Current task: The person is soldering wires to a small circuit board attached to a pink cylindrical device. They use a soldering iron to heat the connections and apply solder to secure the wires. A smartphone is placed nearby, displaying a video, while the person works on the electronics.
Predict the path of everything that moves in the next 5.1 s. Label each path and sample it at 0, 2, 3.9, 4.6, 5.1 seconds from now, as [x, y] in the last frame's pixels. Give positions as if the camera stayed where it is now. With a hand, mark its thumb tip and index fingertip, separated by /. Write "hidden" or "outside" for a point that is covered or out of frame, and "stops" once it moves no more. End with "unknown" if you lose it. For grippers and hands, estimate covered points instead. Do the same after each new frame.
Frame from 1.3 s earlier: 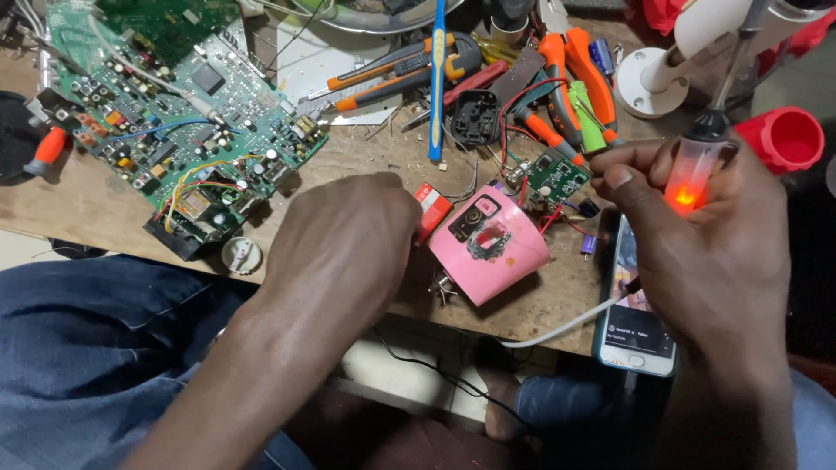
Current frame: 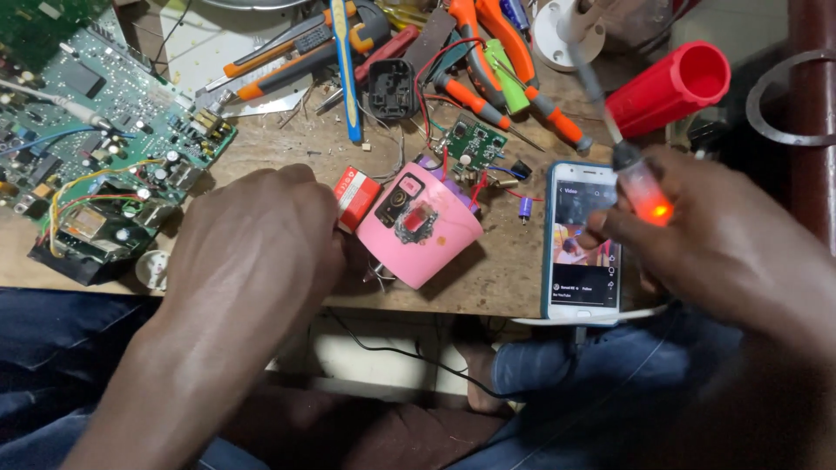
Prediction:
soldering iron: [627, 159] hidden [456, 107] [504, 108] [498, 111]
small green circuit board: [474, 141] [474, 141] [400, 145] [442, 154] [440, 154]
left hand: [315, 244]/[295, 236] outside/[17, 428] unknown

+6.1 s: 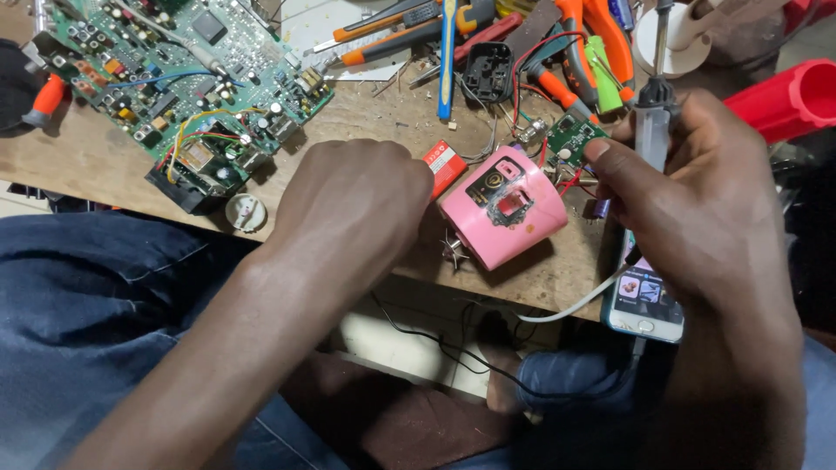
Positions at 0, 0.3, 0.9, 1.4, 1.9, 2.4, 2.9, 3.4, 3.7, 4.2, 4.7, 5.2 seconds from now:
soldering iron: [654, 99] [659, 97] [656, 98] [653, 98] [639, 86] [639, 90] [629, 90] [628, 89] [620, 93] [634, 86] [633, 85] [646, 78]
pink cylindrical device: [502, 208] [502, 208] [502, 208] [502, 208] [507, 222] stops
small green circuit board: [575, 138] [576, 137] [570, 138] [569, 131] [557, 129] [555, 128] [554, 127] [557, 126] [555, 124] [566, 125] [563, 126] [570, 122]
left hand: [388, 198]/[386, 213] [389, 210]/[385, 211] [410, 163]/[435, 160] [512, 131]/[523, 148] [516, 130]/[526, 128] [514, 134]/[523, 130] [516, 139]/[522, 121] [518, 140]/[519, 121] [514, 136]/[524, 121] [517, 140]/[522, 156] [519, 143]/[526, 152] [523, 142]/[520, 163]
right hand: [592, 141]/[617, 138] [596, 139]/[623, 136] [594, 139]/[620, 136] [582, 146]/[618, 135] [569, 136]/[598, 125] [552, 141]/[597, 126] [545, 133]/[592, 124] [541, 131]/[586, 118] [539, 130]/[584, 122] [544, 129]/[591, 115] [538, 130]/[588, 113] [549, 128]/[598, 106]

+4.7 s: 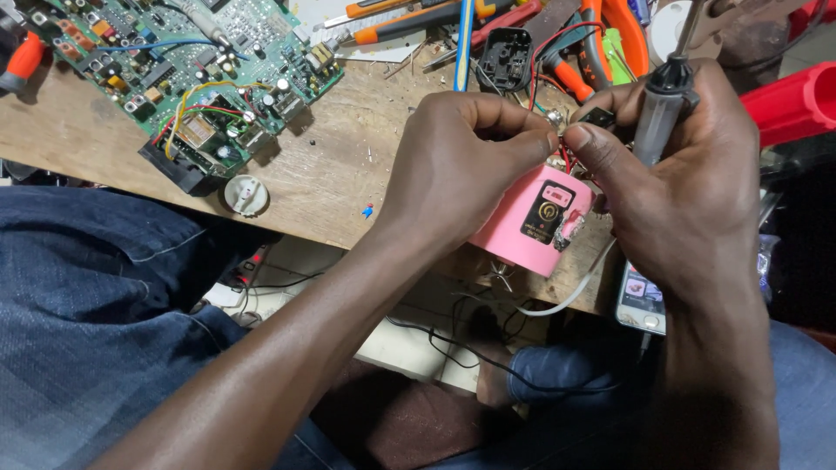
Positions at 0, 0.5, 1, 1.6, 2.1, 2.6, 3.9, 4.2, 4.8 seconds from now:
soldering iron: [670, 81] [684, 74] [693, 71] [702, 69] [708, 69] [712, 69] [725, 251] [703, 259] [700, 256]
pink cylindrical device: [537, 221] [535, 218] [539, 217] [543, 211] [546, 212] [547, 214] [556, 219] [551, 219] [549, 220]
small green circuit board: [593, 120] [601, 117] [604, 111] [607, 107] [611, 106] [609, 106] [605, 121] stops
left hand: [550, 135]/[554, 145] [554, 134]/[549, 156] [569, 137]/[558, 150] [566, 127]/[569, 118] [578, 129]/[575, 126] [579, 130]/[575, 130] [577, 136]/[578, 138] [572, 132]/[573, 139] [573, 135]/[577, 129]
right hand: [567, 123]/[620, 108] [578, 122]/[632, 101] [587, 117]/[636, 93] [592, 114]/[644, 100] [593, 116]/[646, 104] [593, 114]/[643, 103] [733, 287]/[731, 258] [712, 282]/[706, 263] [700, 280]/[702, 257]

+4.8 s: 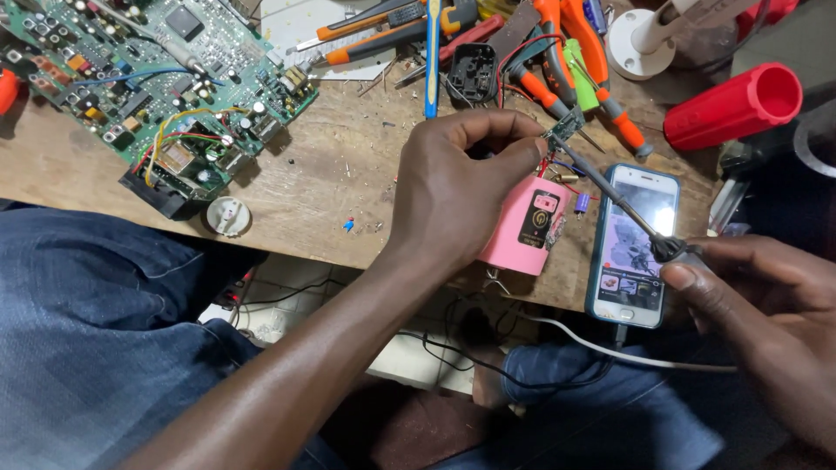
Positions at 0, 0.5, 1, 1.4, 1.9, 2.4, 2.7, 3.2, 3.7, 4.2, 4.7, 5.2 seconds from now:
right hand: [671, 272]/[672, 250] [670, 272]/[671, 250] [666, 278]/[665, 258] [666, 278]/[680, 257] [665, 281]/[685, 257] [666, 287]/[671, 270] [672, 280]/[679, 263] [673, 276]/[678, 259] [664, 279]/[681, 265] [663, 285]/[681, 261] [669, 291]/[688, 262] [667, 290]/[661, 264]

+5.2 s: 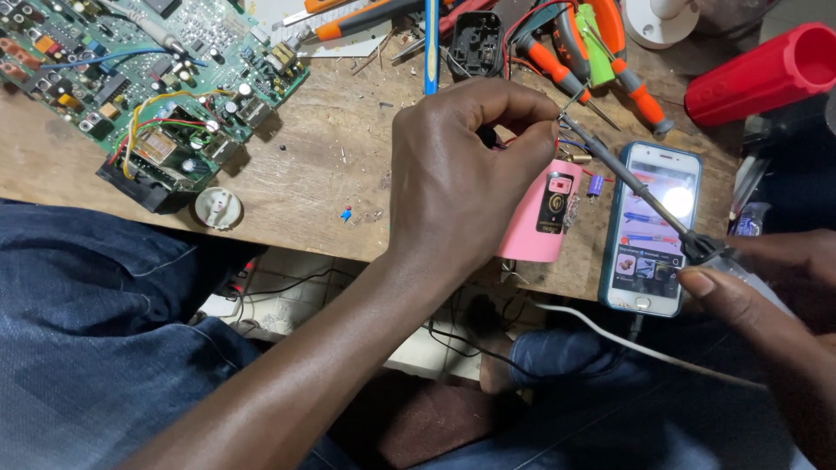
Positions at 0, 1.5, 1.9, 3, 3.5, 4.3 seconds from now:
right hand: [691, 277]/[683, 249] [692, 282]/[720, 248] [680, 273]/[719, 244] [685, 270]/[717, 245] [689, 278]/[722, 242] [684, 282]/[738, 248]

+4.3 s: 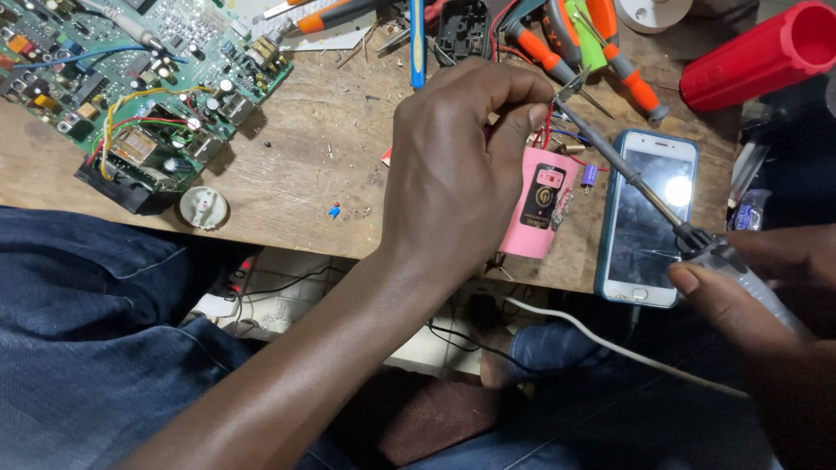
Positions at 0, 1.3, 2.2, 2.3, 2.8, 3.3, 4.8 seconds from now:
small green circuit board: [572, 86] [572, 83] [570, 84] [569, 83] [562, 74] [559, 73] [570, 74]
right hand: [681, 274]/[737, 237] [686, 270]/[738, 234] [687, 269]/[732, 245] [682, 268]/[715, 249] [679, 276]/[721, 254] [669, 278]/[705, 258] [672, 272]/[706, 262]

